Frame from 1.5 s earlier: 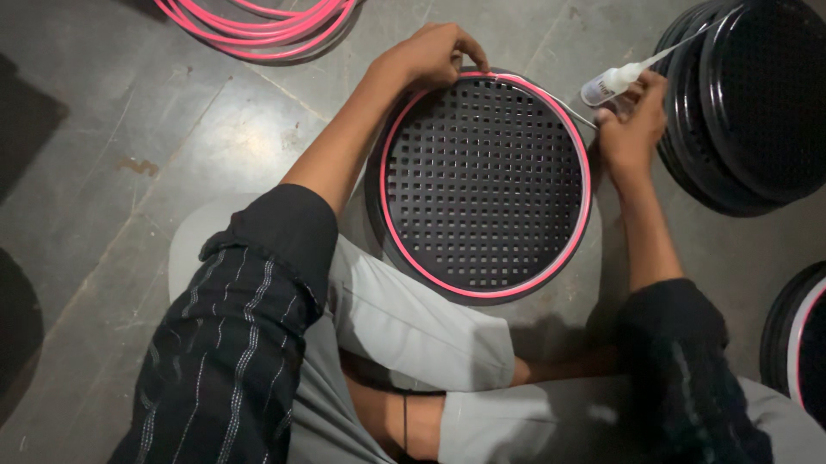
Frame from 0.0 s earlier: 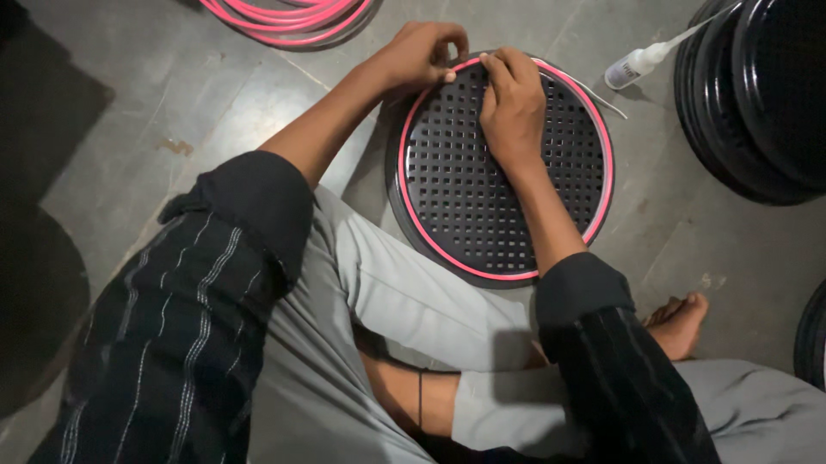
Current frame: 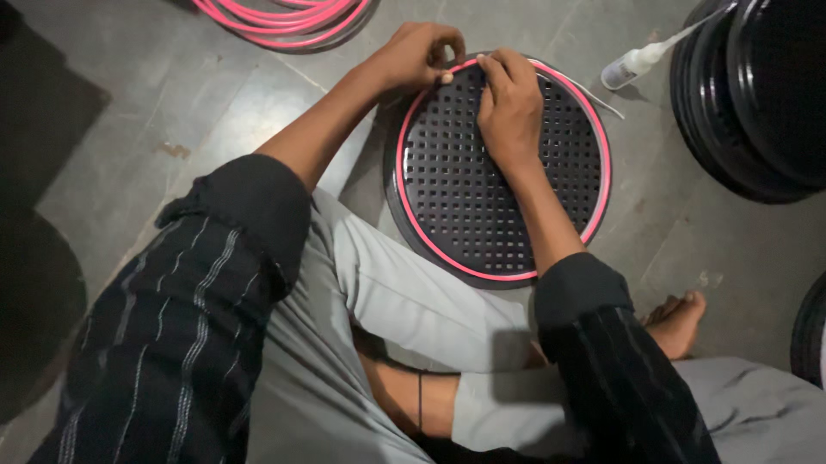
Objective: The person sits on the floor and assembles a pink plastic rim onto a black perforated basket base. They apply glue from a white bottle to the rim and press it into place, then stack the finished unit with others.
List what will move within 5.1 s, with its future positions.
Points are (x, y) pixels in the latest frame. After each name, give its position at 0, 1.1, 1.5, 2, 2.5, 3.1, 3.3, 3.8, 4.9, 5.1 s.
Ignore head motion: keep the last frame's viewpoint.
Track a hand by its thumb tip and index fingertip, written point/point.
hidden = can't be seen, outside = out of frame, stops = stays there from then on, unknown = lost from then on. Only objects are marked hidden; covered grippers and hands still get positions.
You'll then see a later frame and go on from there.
white glue bottle with long nozzle: (631, 66) (631, 71) (599, 77) (546, 87) (532, 62) (557, 48) (564, 49) (654, 56) (634, 62) (634, 62)
left hand: (449, 81)/(453, 56) (441, 75)/(451, 65) (439, 86)/(456, 67) (437, 95)/(460, 64) (434, 93)/(461, 64) (438, 94)/(458, 63) (437, 94)/(459, 63) (443, 93)/(456, 69) (434, 85)/(461, 61) (448, 79)/(476, 60)
right hand: (488, 81)/(483, 56) (607, 85)/(647, 60) (598, 95)/(612, 67) (569, 93)/(557, 77) (569, 61)/(553, 53) (603, 51)/(589, 45) (609, 58)/(597, 51) (645, 76)/(670, 51) (589, 170)/(628, 178) (586, 187)/(632, 197)

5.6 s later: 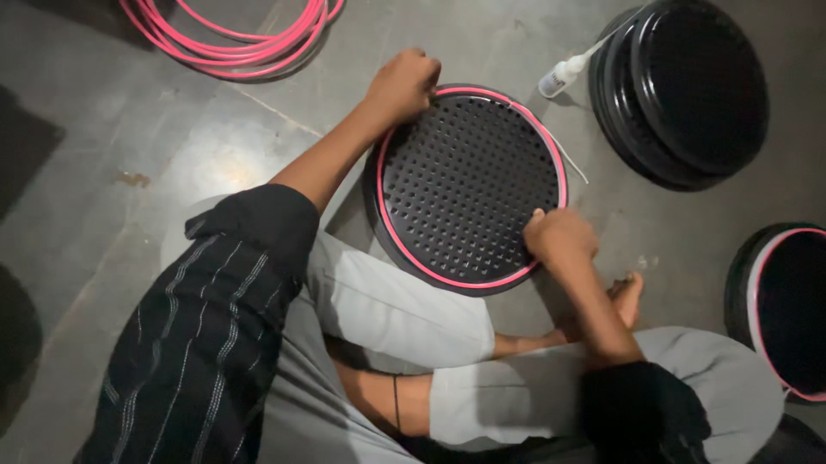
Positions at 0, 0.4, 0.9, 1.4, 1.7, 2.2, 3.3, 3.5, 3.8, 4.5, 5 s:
black perforated round base with pink rim: (471, 187) (472, 186) (479, 188) (477, 186) (479, 185) (478, 186) (477, 187) (475, 189) (477, 189) (479, 185) (491, 182)
white glue bottle with long nozzle: (561, 76) (561, 76) (558, 63) (516, 104) (506, 85) (493, 64) (559, 77) (581, 73) (575, 78) stops
left hand: (426, 89)/(427, 84) (413, 102)/(412, 94) (418, 105)/(413, 97) (415, 111)/(419, 89) (415, 112)/(421, 85) (416, 111)/(416, 85) (411, 113)/(412, 87) (409, 112)/(410, 86) (407, 109)/(406, 86) (413, 107)/(401, 103) (439, 87)/(428, 78)
right hand: (535, 208)/(564, 220) (568, 122)/(594, 103) (550, 83)/(567, 57) (531, 119)/(518, 95) (525, 95)/(513, 80) (519, 72)/(505, 61) (582, 94)/(571, 82) (591, 93)/(592, 75) (574, 84)/(597, 64) (545, 193)/(581, 176) (471, 224)/(488, 200)

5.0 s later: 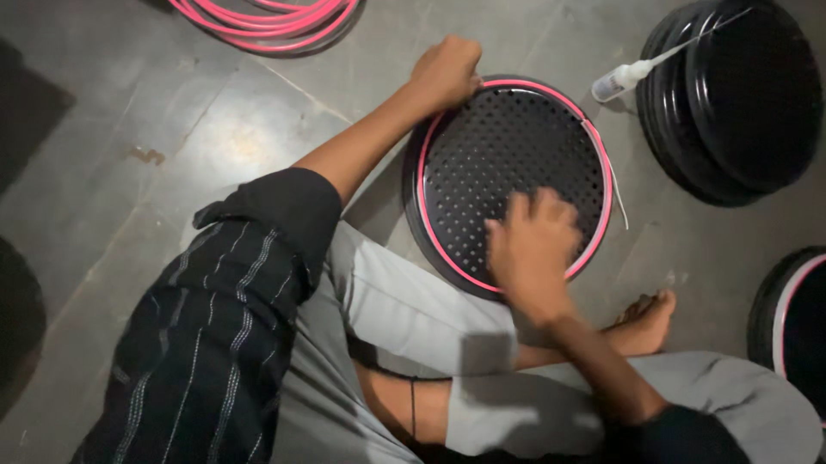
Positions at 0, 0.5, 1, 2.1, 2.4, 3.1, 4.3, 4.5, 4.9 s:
white glue bottle with long nozzle: (619, 81) (619, 81) (619, 81) (567, 125) (553, 109) (550, 77) (645, 92) (637, 95) (633, 100)
left hand: (472, 79)/(462, 68) (461, 90)/(459, 81) (446, 98)/(450, 86) (445, 113)/(447, 99) (443, 105)/(446, 98) (443, 102)/(443, 93) (439, 106)/(434, 91) (436, 110)/(431, 90) (439, 108)/(425, 117)
right hand: (492, 229)/(513, 206) (419, 225)/(416, 197) (440, 210)/(431, 195) (576, 141)/(574, 111) (579, 128)/(561, 93) (582, 84)/(558, 57) (652, 114)/(656, 95) (624, 112)/(647, 91) (615, 114)/(646, 95)

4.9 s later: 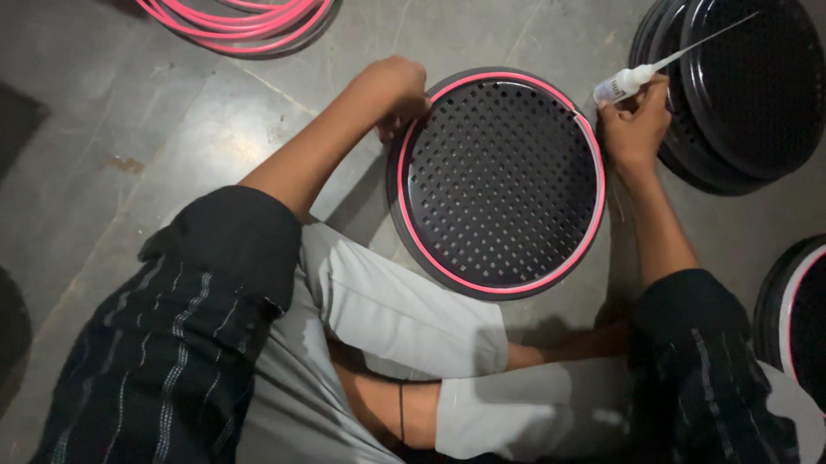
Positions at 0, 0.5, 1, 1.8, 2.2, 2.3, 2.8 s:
white glue bottle with long nozzle: (622, 85) (614, 87) (614, 87) (614, 87) (623, 90) (623, 75) (520, 137)
left hand: (414, 110)/(401, 120) (420, 104)/(415, 91) (449, 80)/(428, 63) (424, 97)/(417, 88) (429, 104)/(431, 90) (429, 105)/(433, 88) (410, 124)/(436, 86)
right hand: (605, 101)/(637, 78) (570, 200)/(618, 189) (464, 228)/(481, 193) (568, 134)/(581, 122) (603, 93)/(621, 76) (602, 91)/(614, 77) (548, 155)/(517, 121)

